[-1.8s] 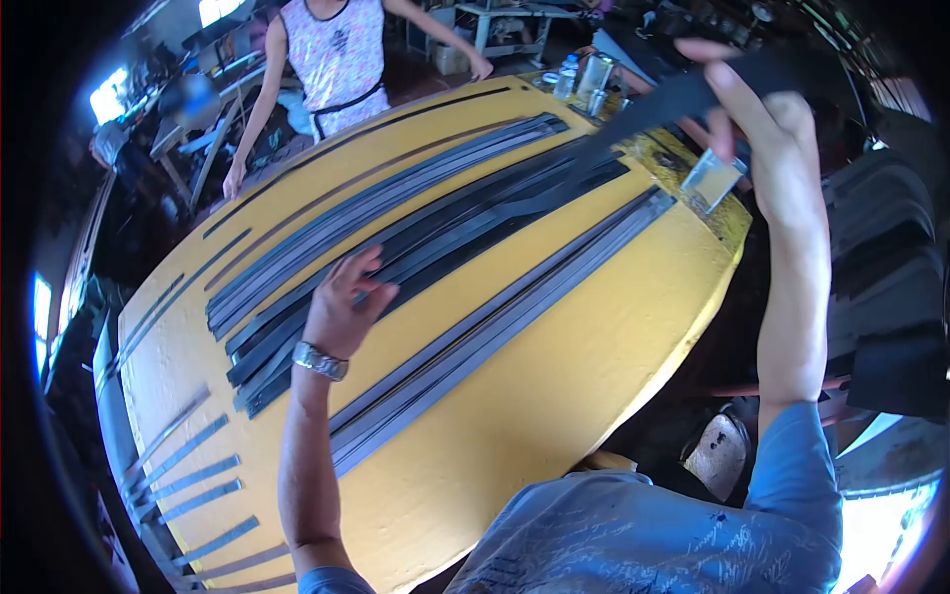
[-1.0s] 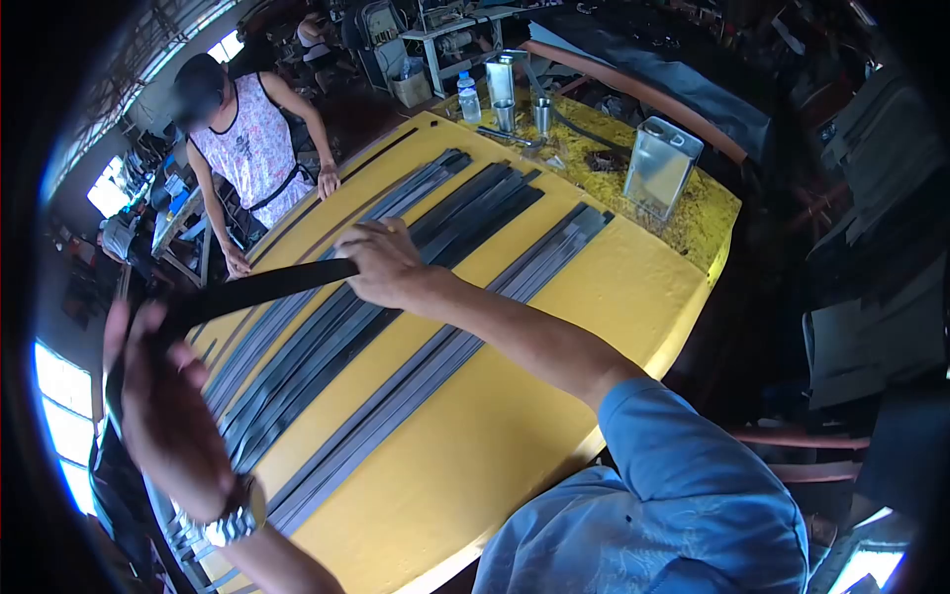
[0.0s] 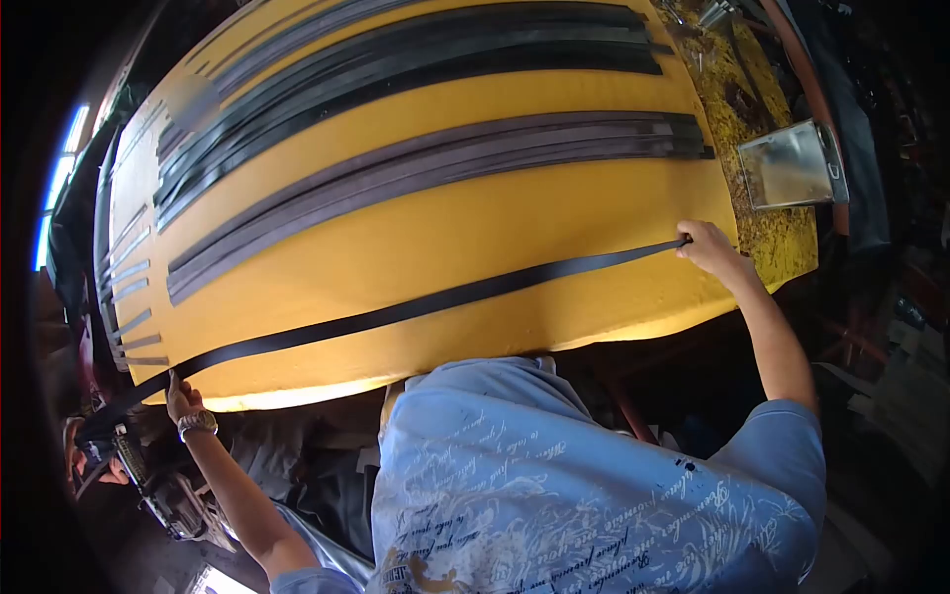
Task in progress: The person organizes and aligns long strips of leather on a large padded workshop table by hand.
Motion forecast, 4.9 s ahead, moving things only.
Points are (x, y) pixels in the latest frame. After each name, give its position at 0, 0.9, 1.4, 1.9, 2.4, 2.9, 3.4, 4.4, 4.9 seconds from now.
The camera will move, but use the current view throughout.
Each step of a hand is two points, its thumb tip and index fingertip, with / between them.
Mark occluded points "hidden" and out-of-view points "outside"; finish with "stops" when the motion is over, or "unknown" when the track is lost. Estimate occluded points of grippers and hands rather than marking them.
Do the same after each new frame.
black leather strip: (393, 313) (393, 314) (343, 308) (311, 337) (343, 336) (491, 282) (423, 301) (309, 329) (309, 329)
left hand: (169, 368)/(174, 378) (191, 361)/(189, 359) (185, 352)/(186, 351) (180, 342)/(180, 332) (149, 335)/(153, 335) (170, 337)/(171, 336) (195, 352)/(195, 342) (151, 391)/(145, 384) unknown
right hand: (678, 251)/(682, 239) (767, 245)/(768, 244) (796, 231)/(795, 225) (791, 296)/(799, 298) (801, 280)/(803, 273) (793, 248)/(807, 246) (581, 278)/(601, 259) (358, 310)/(346, 277) unknown

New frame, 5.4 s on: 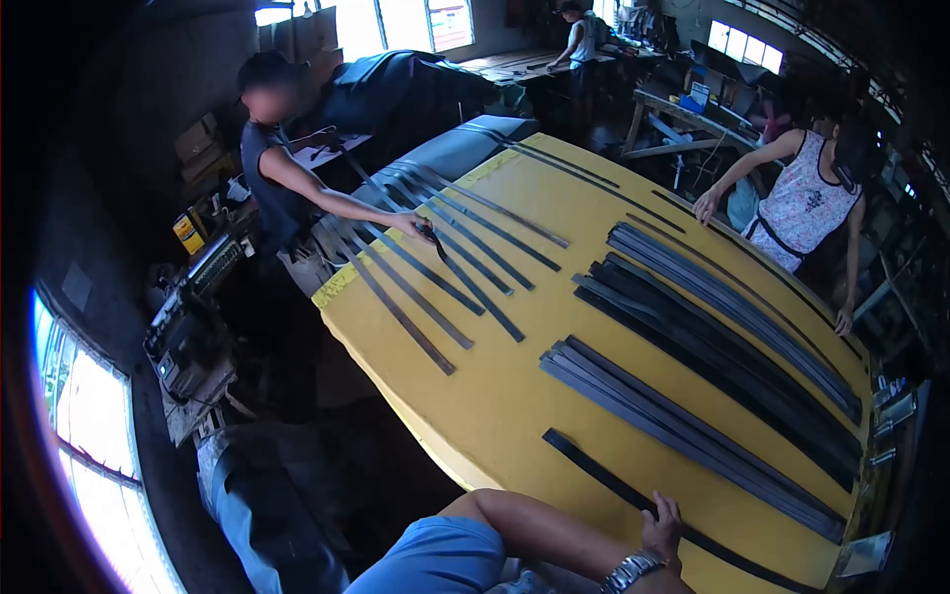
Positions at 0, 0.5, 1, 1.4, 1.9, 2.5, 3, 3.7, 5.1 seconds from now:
brown leather strip: (478, 198) (478, 198) (478, 198) (478, 198) (492, 207) (520, 236) (608, 351) (656, 531) (671, 564)

